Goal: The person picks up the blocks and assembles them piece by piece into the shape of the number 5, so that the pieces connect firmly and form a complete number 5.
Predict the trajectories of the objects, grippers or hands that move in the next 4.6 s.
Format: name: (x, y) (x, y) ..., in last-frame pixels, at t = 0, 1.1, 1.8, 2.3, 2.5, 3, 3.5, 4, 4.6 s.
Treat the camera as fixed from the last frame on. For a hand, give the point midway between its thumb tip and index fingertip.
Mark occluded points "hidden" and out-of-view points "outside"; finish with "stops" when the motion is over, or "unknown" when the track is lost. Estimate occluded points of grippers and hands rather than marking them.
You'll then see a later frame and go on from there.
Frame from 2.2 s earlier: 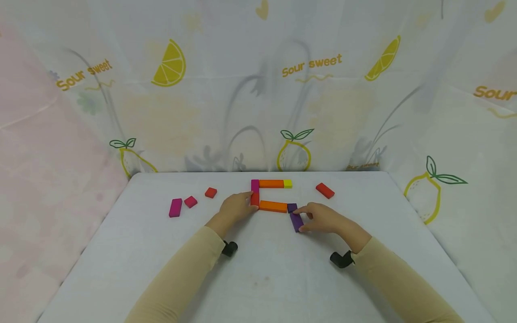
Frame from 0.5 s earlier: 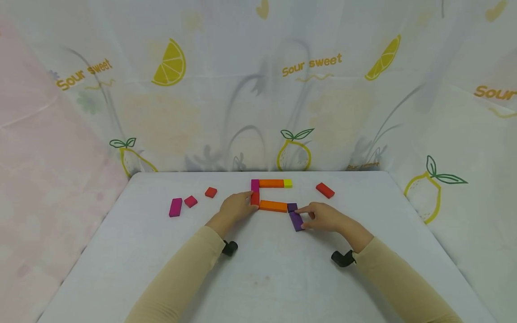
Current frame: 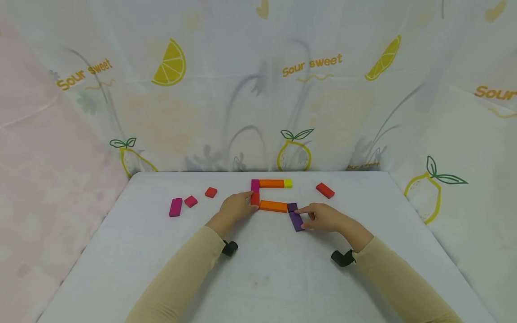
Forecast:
left hand: (250, 200) (245, 199) (214, 198) (181, 202) (173, 203) (168, 208) (167, 210) (166, 211) (164, 219)
right hand: (294, 221) (301, 213) (317, 196) (324, 192) (324, 191) (324, 192) (325, 194) (324, 196) (324, 202)

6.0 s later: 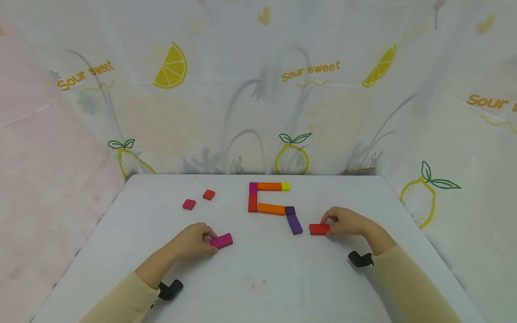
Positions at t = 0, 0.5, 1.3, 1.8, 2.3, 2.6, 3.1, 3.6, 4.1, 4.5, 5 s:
red rectangular block: (320, 229) (312, 239) (302, 245) (303, 245) (301, 245) (297, 245) (294, 244) stops
magenta rectangular block: (221, 241) (236, 248) (252, 250) (253, 250) (260, 252) (264, 252) (268, 254) stops
left hand: (211, 247) (228, 253) (244, 255) (242, 254) (249, 255) (253, 255) (258, 255) stops
right hand: (320, 231) (312, 240) (302, 244) (301, 246) (297, 248) (293, 247) (290, 248) stops

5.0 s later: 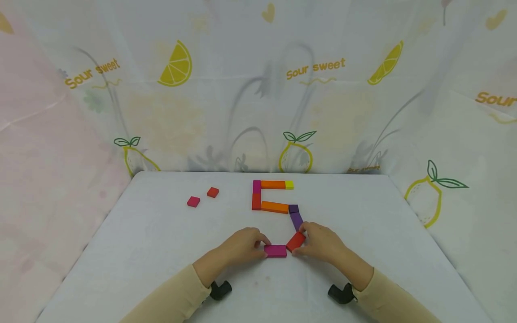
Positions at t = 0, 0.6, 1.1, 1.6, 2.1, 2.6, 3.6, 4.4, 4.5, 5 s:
left hand: (264, 252) (264, 252) (264, 252) (264, 251) (264, 251) (264, 251) (263, 250) (232, 230) (226, 226) (202, 212)
right hand: (292, 245) (292, 246) (292, 246) (291, 245) (291, 245) (291, 245) (283, 245) (274, 250) stops

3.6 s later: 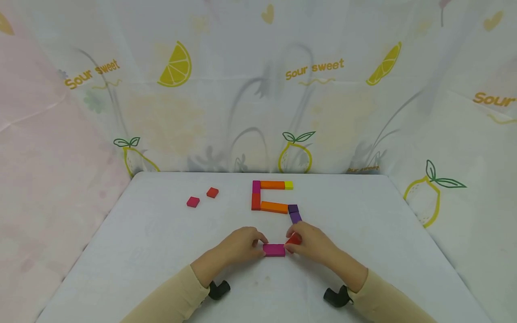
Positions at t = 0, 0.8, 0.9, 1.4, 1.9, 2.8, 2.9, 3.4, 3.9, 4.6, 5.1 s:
small pink square block: (193, 202) (193, 202) (193, 202) (193, 202) (193, 202) (194, 202) (193, 202) (193, 202) (195, 203) (209, 209) (225, 221)
left hand: (262, 250) (232, 230) (226, 226) (201, 212) (189, 203) (188, 201) (188, 201) (189, 202) (190, 204) (205, 210) (221, 222)
right hand: (282, 245) (273, 250) stops

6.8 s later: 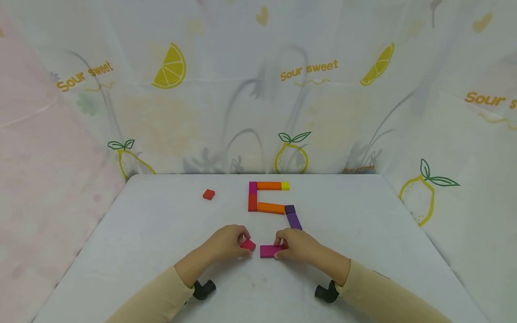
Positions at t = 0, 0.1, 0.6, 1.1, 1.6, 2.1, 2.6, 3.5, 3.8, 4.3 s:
left hand: (246, 249) (247, 249) (248, 250) (246, 250) (248, 250) (248, 251) (248, 251) (231, 221) (221, 207) (208, 193)

